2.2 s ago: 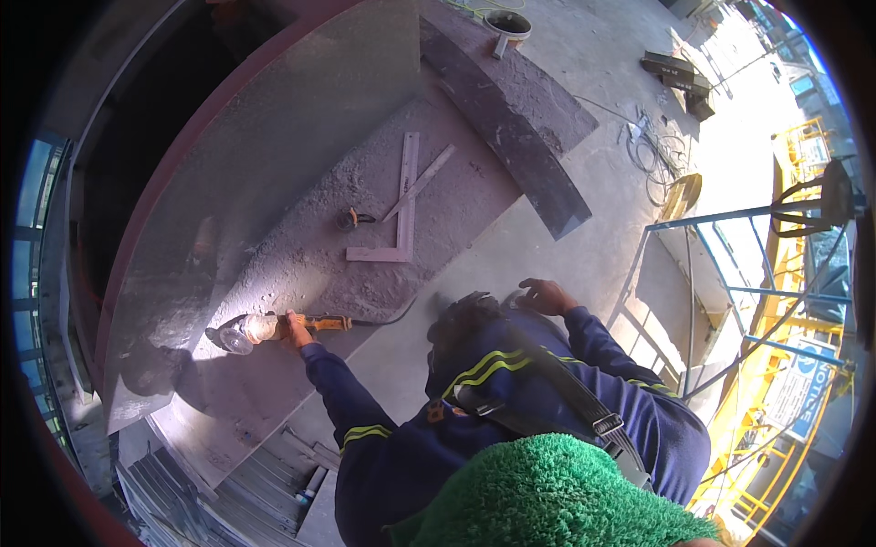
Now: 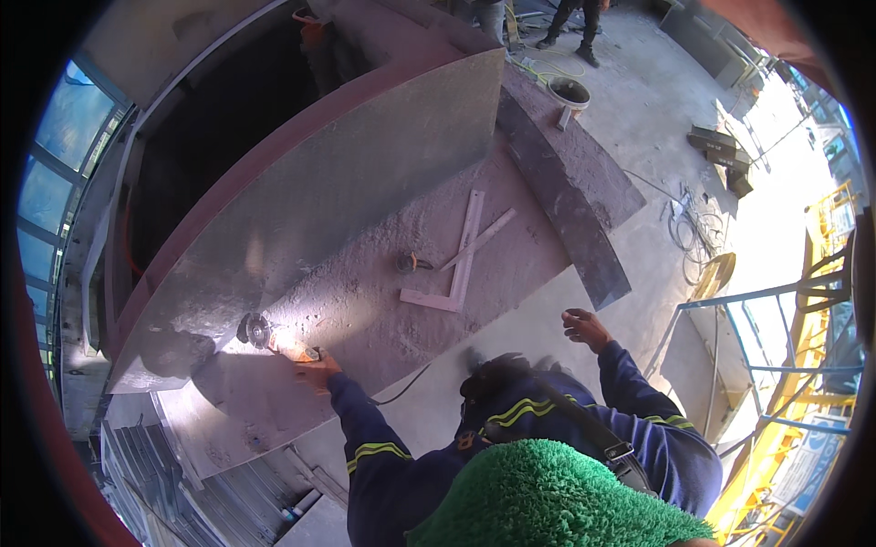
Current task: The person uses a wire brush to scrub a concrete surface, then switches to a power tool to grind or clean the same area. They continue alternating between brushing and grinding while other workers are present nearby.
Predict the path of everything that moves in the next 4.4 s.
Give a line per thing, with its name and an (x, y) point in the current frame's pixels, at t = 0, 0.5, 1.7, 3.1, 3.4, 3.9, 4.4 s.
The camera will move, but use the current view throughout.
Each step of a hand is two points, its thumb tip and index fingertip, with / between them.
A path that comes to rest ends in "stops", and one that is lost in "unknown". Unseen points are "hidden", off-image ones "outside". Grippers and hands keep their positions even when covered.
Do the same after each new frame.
left hand: (320, 348)/(298, 364) (326, 348)/(296, 366) (819, 327)/(824, 316) (627, 224)/(598, 227) (629, 224)/(600, 228) (652, 211)/(630, 202) (634, 347)/(630, 352)
right hand: (564, 312)/(564, 313) (562, 341)/(564, 339) (831, 319)/(839, 311) (683, 201)/(680, 206) (677, 213)/(675, 217) (667, 183)/(673, 186) (641, 215)/(640, 217)

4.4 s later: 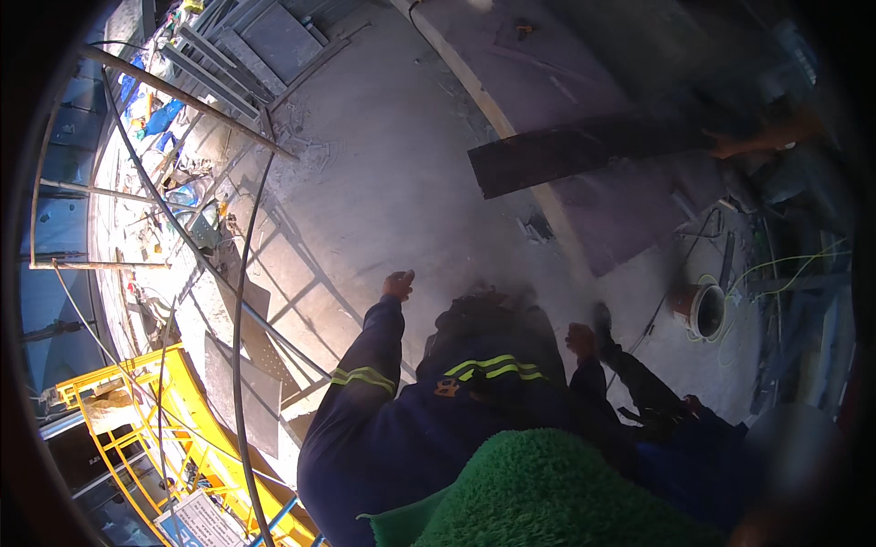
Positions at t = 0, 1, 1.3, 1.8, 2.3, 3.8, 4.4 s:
left hand: (415, 271)/(410, 275) (368, 198)/(368, 201) (343, 168)/(343, 175) (356, 127)/(358, 127) (405, 17)/(407, 13) outside outside
right hand: (571, 325)/(568, 326) (498, 237)/(498, 243) (472, 260)/(475, 265) (461, 175)/(463, 180) (436, 182)/(434, 186) (622, 39)/(635, 49) (483, 10)/(493, 17)

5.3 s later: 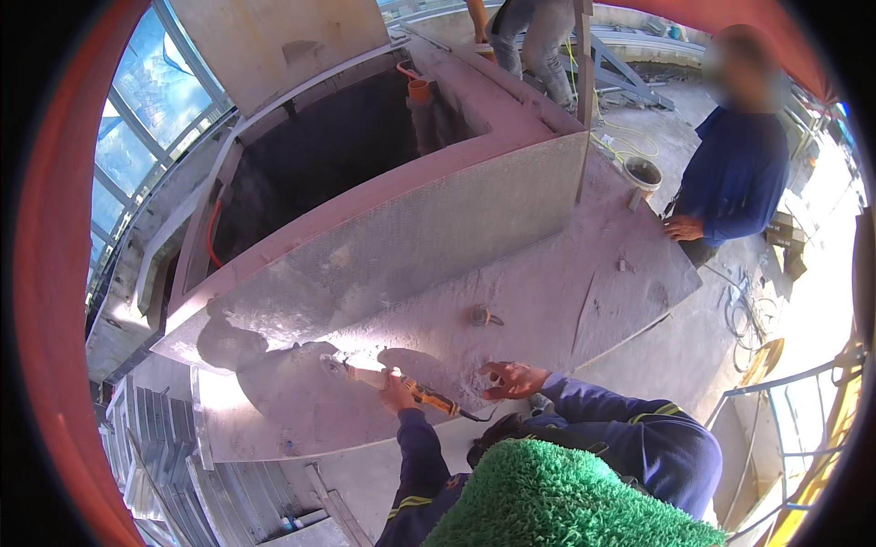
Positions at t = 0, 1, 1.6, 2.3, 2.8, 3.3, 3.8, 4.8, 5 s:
orange angle grinder: (387, 382) (354, 380) (347, 381) (352, 381) (393, 401) stops
left hand: (394, 371)/(396, 374) (358, 374)/(362, 386) (358, 376)/(358, 386) (368, 384)/(358, 394) (369, 398)/(350, 413) (335, 294)/(293, 286) (364, 237)/(328, 208) (364, 237)/(329, 209) unknown
right hand: (485, 398)/(483, 372) (555, 373)/(560, 355) (559, 349)/(565, 331) (542, 356)/(545, 340) (534, 363)/(536, 346) (532, 367)/(533, 350) (542, 376)/(545, 359) (528, 380)/(532, 362) (529, 381)/(532, 363)

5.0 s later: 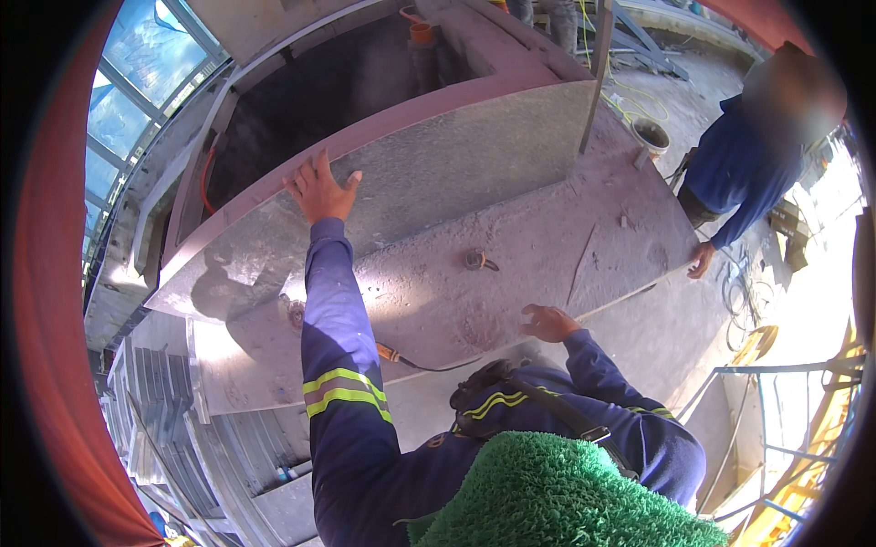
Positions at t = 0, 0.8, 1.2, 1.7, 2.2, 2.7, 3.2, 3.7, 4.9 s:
right hand: (522, 330)/(526, 312) (520, 330)/(524, 313) (520, 332)/(523, 314) (518, 332)/(522, 316) (521, 334)/(524, 317) (522, 332)/(526, 314) (558, 295)/(563, 281) (552, 236)/(553, 219) (265, 186)/(268, 174)

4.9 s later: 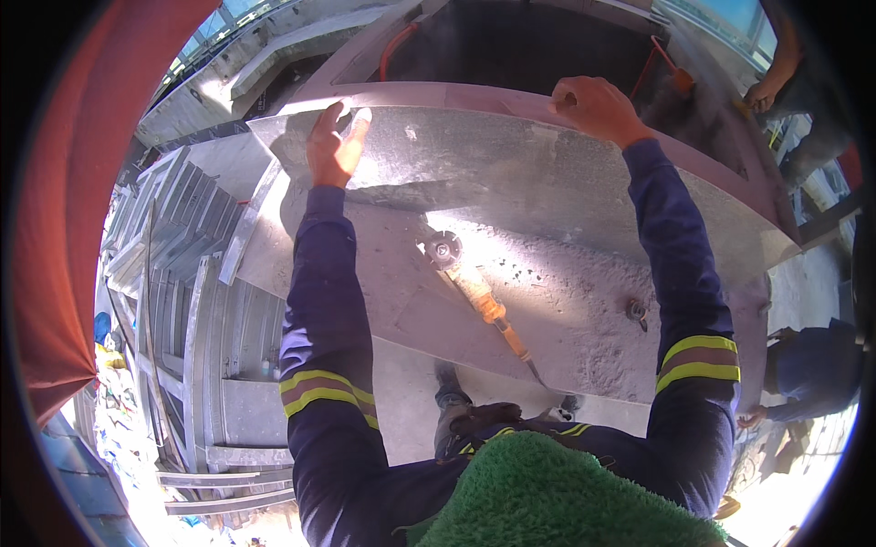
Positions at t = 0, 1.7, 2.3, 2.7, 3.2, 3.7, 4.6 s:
short pink board offcut: (376, 94) (413, 88) (334, 135) (274, 269) (274, 345) (297, 344) (297, 344)
left hand: (368, 116)/(348, 103) (352, 66)/(357, 63) (237, 156)/(245, 155) (202, 301)/(207, 294) (241, 369)/(257, 378) (320, 398)/(331, 404) (360, 348)/(363, 351)
right hand: (556, 109)/(560, 99) (444, 78)/(450, 94) (327, 110)/(337, 116) (255, 245)/(266, 244) (279, 314)/(290, 317) (231, 301)/(243, 287) (585, 132)/(596, 130)

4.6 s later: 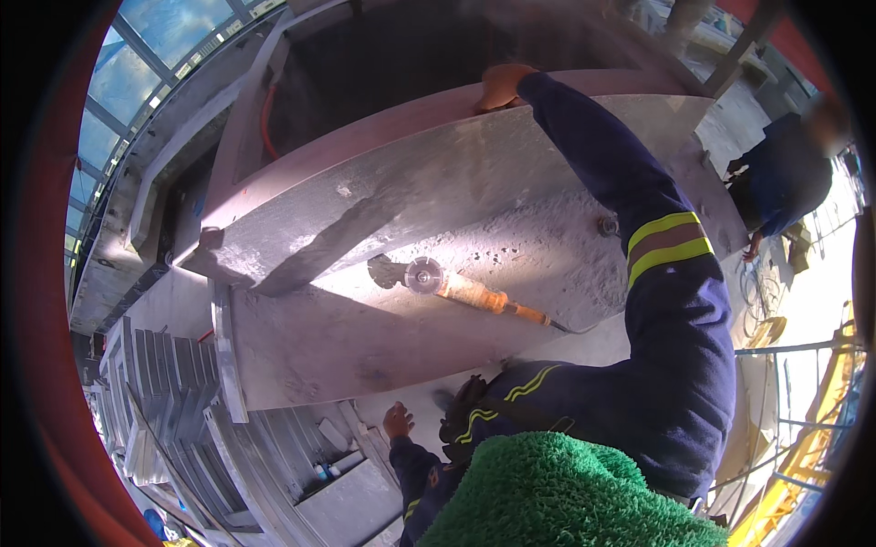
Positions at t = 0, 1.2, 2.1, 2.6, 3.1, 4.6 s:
left hand: (397, 403)/(400, 404) (417, 437)/(421, 442) (416, 426)/(417, 430) (419, 413)/(420, 416) (393, 422)/(395, 425) (414, 389)/(383, 376)
right hand: (492, 106)/(498, 100) (330, 198)/(333, 192) (589, 91)/(588, 81) (478, 108)/(505, 98) (492, 265)/(503, 256) (561, 354)/(563, 346)

